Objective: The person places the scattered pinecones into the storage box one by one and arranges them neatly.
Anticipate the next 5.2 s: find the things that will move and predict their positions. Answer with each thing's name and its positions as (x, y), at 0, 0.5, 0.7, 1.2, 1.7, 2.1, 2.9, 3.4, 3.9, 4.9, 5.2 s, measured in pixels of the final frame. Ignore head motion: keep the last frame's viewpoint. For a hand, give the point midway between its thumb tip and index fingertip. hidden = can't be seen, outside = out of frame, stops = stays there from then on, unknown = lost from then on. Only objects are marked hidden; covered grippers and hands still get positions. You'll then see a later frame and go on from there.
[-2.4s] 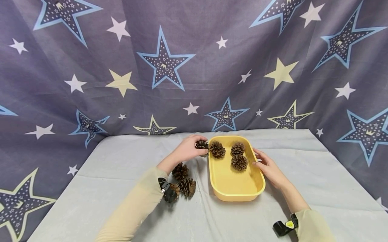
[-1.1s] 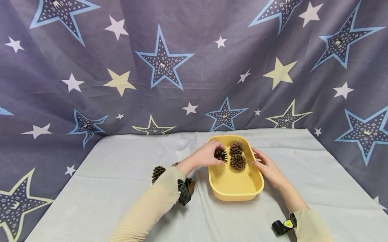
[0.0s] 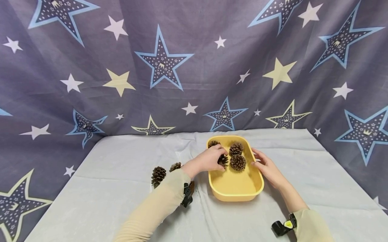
large brown pinecone: (176, 167) (176, 167) (176, 167) (176, 167) (176, 167) (176, 167) (181, 173) (179, 170) (179, 165) (189, 159) (194, 156)
left hand: (222, 162) (221, 161) (221, 159) (209, 155) (194, 155) (186, 158) (180, 171) (179, 169) (179, 164) (188, 156) (192, 154)

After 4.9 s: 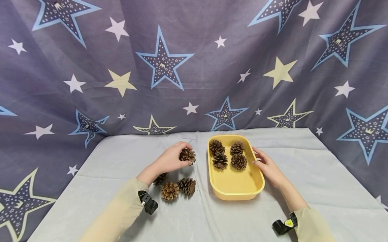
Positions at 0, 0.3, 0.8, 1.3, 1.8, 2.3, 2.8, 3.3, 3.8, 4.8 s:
large brown pinecone: (187, 156) (192, 153) (206, 153) (222, 158) (232, 167) (240, 173) stops
left hand: (188, 155) (193, 153) (204, 151) (221, 157) (231, 166) (238, 171) (240, 170) (240, 167) (238, 166) (207, 158)

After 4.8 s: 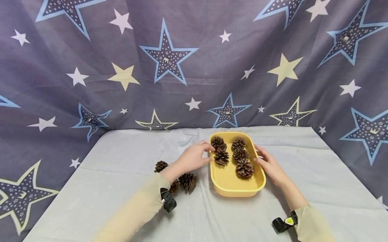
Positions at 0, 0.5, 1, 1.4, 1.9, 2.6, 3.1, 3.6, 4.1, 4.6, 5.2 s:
small dark pinecone: (161, 167) (161, 167) (161, 167) (161, 169) (162, 166) (164, 163) (172, 155) (190, 150) (204, 150) (221, 156) (226, 168)
left hand: (209, 154) (186, 154) (170, 158) (163, 164) (165, 165) (166, 162) (174, 153) (191, 148) (206, 148) (222, 155) (227, 169)

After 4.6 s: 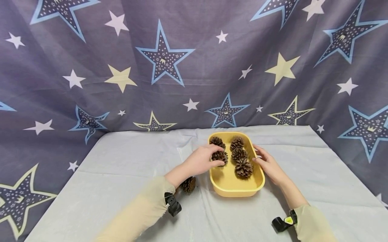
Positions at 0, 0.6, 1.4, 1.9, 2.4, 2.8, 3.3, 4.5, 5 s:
small dark pinecone: (219, 157) (225, 169) (224, 170) (222, 170) stops
flat-based dark pinecone: (189, 184) (189, 184) (189, 184) (189, 184) (189, 184) (189, 184) (187, 183) (189, 177) (191, 169)
left hand: (220, 156) (226, 169) (224, 170) (221, 167) (202, 162) (191, 166) (186, 179) (188, 176) (191, 169)

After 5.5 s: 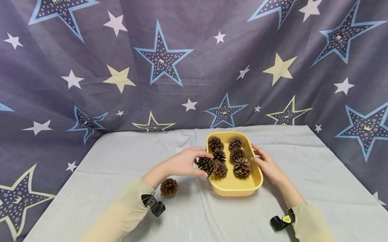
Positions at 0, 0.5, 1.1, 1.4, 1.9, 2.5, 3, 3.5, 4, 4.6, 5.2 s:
flat-based dark pinecone: (206, 165) (228, 169) (240, 176) (244, 179) (247, 180) stops
round light-brown pinecone: (169, 188) (169, 188) (169, 188) (169, 188) (169, 188) (169, 188) (169, 188) (169, 188) (169, 188) (171, 187) (174, 181)
left hand: (207, 165) (228, 169) (239, 176) (242, 178) (246, 179) (244, 180) (219, 166) (194, 168) (181, 188) (174, 192) (179, 183)

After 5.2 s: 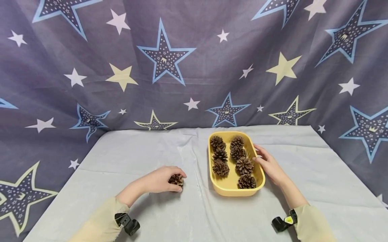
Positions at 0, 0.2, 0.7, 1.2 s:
round light-brown pinecone: (176, 181) (179, 179) (193, 173) (214, 170)
left hand: (180, 182) (184, 179) (198, 172) (219, 169)

